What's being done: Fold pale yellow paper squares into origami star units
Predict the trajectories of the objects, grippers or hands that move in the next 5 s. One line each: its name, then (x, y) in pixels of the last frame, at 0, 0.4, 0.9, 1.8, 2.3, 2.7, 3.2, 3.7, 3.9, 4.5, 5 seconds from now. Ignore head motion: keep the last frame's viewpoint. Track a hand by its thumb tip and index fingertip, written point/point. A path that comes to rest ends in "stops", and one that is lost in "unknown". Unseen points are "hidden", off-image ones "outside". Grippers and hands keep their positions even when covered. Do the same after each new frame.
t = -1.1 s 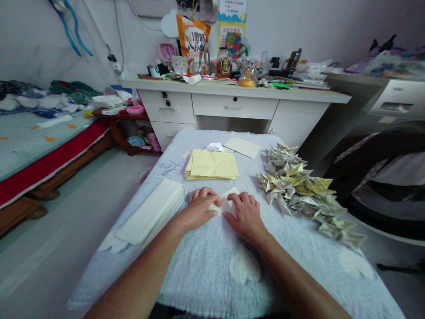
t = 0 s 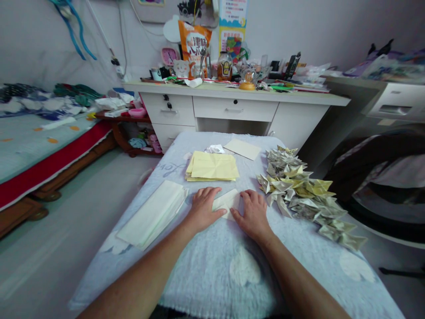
pale yellow folded paper: (226, 203) (225, 203) (223, 200) (232, 218) (229, 219) (229, 220) (229, 220) (229, 219) (229, 218) (228, 218) (225, 217)
left hand: (224, 210)/(222, 191) (224, 215)/(227, 192) (227, 208)/(226, 189) (222, 210)/(226, 208) (223, 220)/(232, 218) (224, 234)/(230, 220) (220, 223)/(229, 220) (223, 214)/(222, 218) (223, 212)/(219, 215) (216, 211)/(221, 211) (220, 215)/(218, 214)
right hand: (233, 208)/(240, 194) (233, 212)/(236, 197) (231, 208)/(232, 197) (237, 203)/(240, 197) (234, 222)/(232, 219) (236, 234)/(232, 219) (241, 226)/(235, 222) (238, 217)/(240, 221) (238, 214)/(240, 220) (243, 216)/(236, 215) (226, 215)/(232, 211)

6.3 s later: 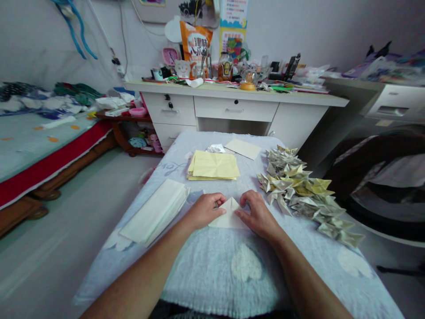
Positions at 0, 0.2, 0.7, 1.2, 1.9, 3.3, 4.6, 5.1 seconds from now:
pale yellow folded paper: (230, 215) (230, 196) (239, 191) (232, 202) stops
left hand: (225, 211)/(227, 208) (228, 205)/(229, 198) (231, 209)/(223, 182) (225, 211)/(228, 210) (223, 205)/(223, 206) (219, 200)/(219, 194) (215, 200)/(218, 196) (218, 204)/(229, 201)
right hand: (238, 210)/(241, 205) (240, 201)/(250, 182) (240, 201)/(239, 199) (246, 210)/(239, 207) (246, 207)/(245, 211) (247, 205)/(239, 203) (250, 208)/(245, 188) (242, 210)/(238, 196)

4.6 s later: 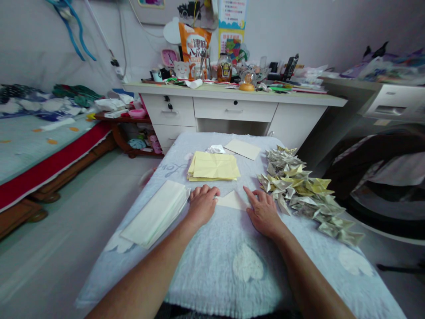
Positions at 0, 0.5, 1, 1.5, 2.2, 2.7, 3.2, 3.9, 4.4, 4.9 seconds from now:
pale yellow folded paper: (232, 201) (234, 200) (235, 202) (237, 195) (238, 202) (233, 207) (231, 208) (230, 211) (233, 212) (235, 212)
left hand: (215, 201)/(219, 196) (218, 204)/(230, 201) (230, 207)/(235, 200) (231, 203)/(232, 197) (228, 206)/(231, 191) (223, 208)/(230, 188) (223, 207)/(231, 189) (225, 193)/(231, 196) (234, 202)/(235, 200) (232, 199)/(233, 204)
right hand: (251, 208)/(245, 188) (242, 211)/(239, 196) (243, 207)/(238, 200) (239, 197)/(252, 187) (240, 205)/(242, 191) (233, 212)/(234, 195) (233, 209)/(232, 199) (238, 211)/(227, 203) (229, 208)/(233, 200) (233, 205)/(236, 207)

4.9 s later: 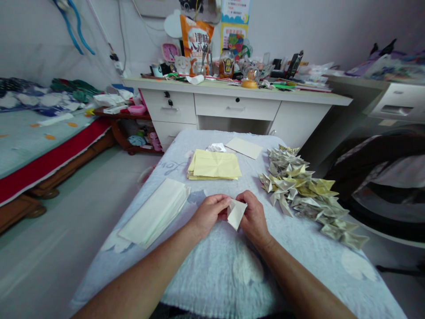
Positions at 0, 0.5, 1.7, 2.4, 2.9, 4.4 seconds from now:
left hand: (233, 200)/(234, 205) (228, 197)/(226, 203) (230, 207)/(229, 188) (223, 207)/(231, 204) (227, 207)/(231, 205) (231, 203)/(229, 211)

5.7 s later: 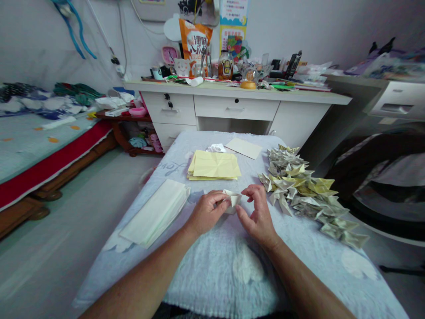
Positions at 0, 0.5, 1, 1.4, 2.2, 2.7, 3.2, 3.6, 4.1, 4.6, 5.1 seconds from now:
pale yellow folded paper: (231, 200) (230, 201) (229, 201) (228, 202) (230, 206) (227, 203) (232, 216) (232, 218) (231, 217) (231, 208) (232, 203)
left hand: (230, 201)/(235, 205) (232, 202)/(231, 211) (230, 200)/(229, 208) (229, 201)/(228, 207) (229, 198)/(225, 209) (230, 206)/(227, 184) (230, 205)/(234, 190) (231, 207)/(236, 190) (228, 206)/(233, 189) (229, 204)/(228, 203) (223, 204)/(229, 206)
right hand: (238, 207)/(240, 195) (235, 206)/(235, 209) (236, 206)/(235, 210) (234, 210)/(231, 212) (243, 201)/(240, 201) (235, 202)/(236, 205) (234, 201)/(234, 204) (233, 202)/(234, 205) (232, 202)/(237, 210) (234, 202)/(240, 207) (242, 209)/(238, 209)

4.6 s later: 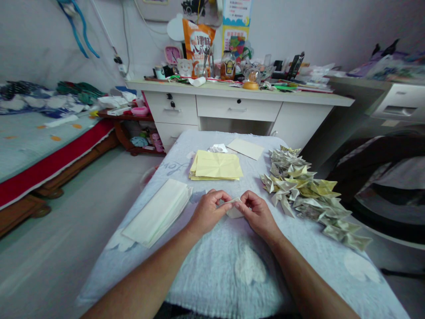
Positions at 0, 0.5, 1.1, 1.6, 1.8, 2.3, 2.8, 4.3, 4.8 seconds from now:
left hand: (231, 204)/(230, 204) (225, 204)/(231, 206) (221, 208)/(227, 207) (230, 213)/(228, 207) (231, 216)/(227, 206) (231, 217)/(224, 210) (228, 217)/(228, 205) (228, 213)/(228, 216) (227, 214)/(225, 214)
right hand: (236, 202)/(243, 207) (244, 210)/(240, 210) (240, 216)/(236, 215) (242, 209)/(240, 207) (235, 207)/(240, 203) (233, 198)/(242, 197) (237, 203)/(242, 198) (238, 215)/(236, 209) (241, 212)/(240, 210)

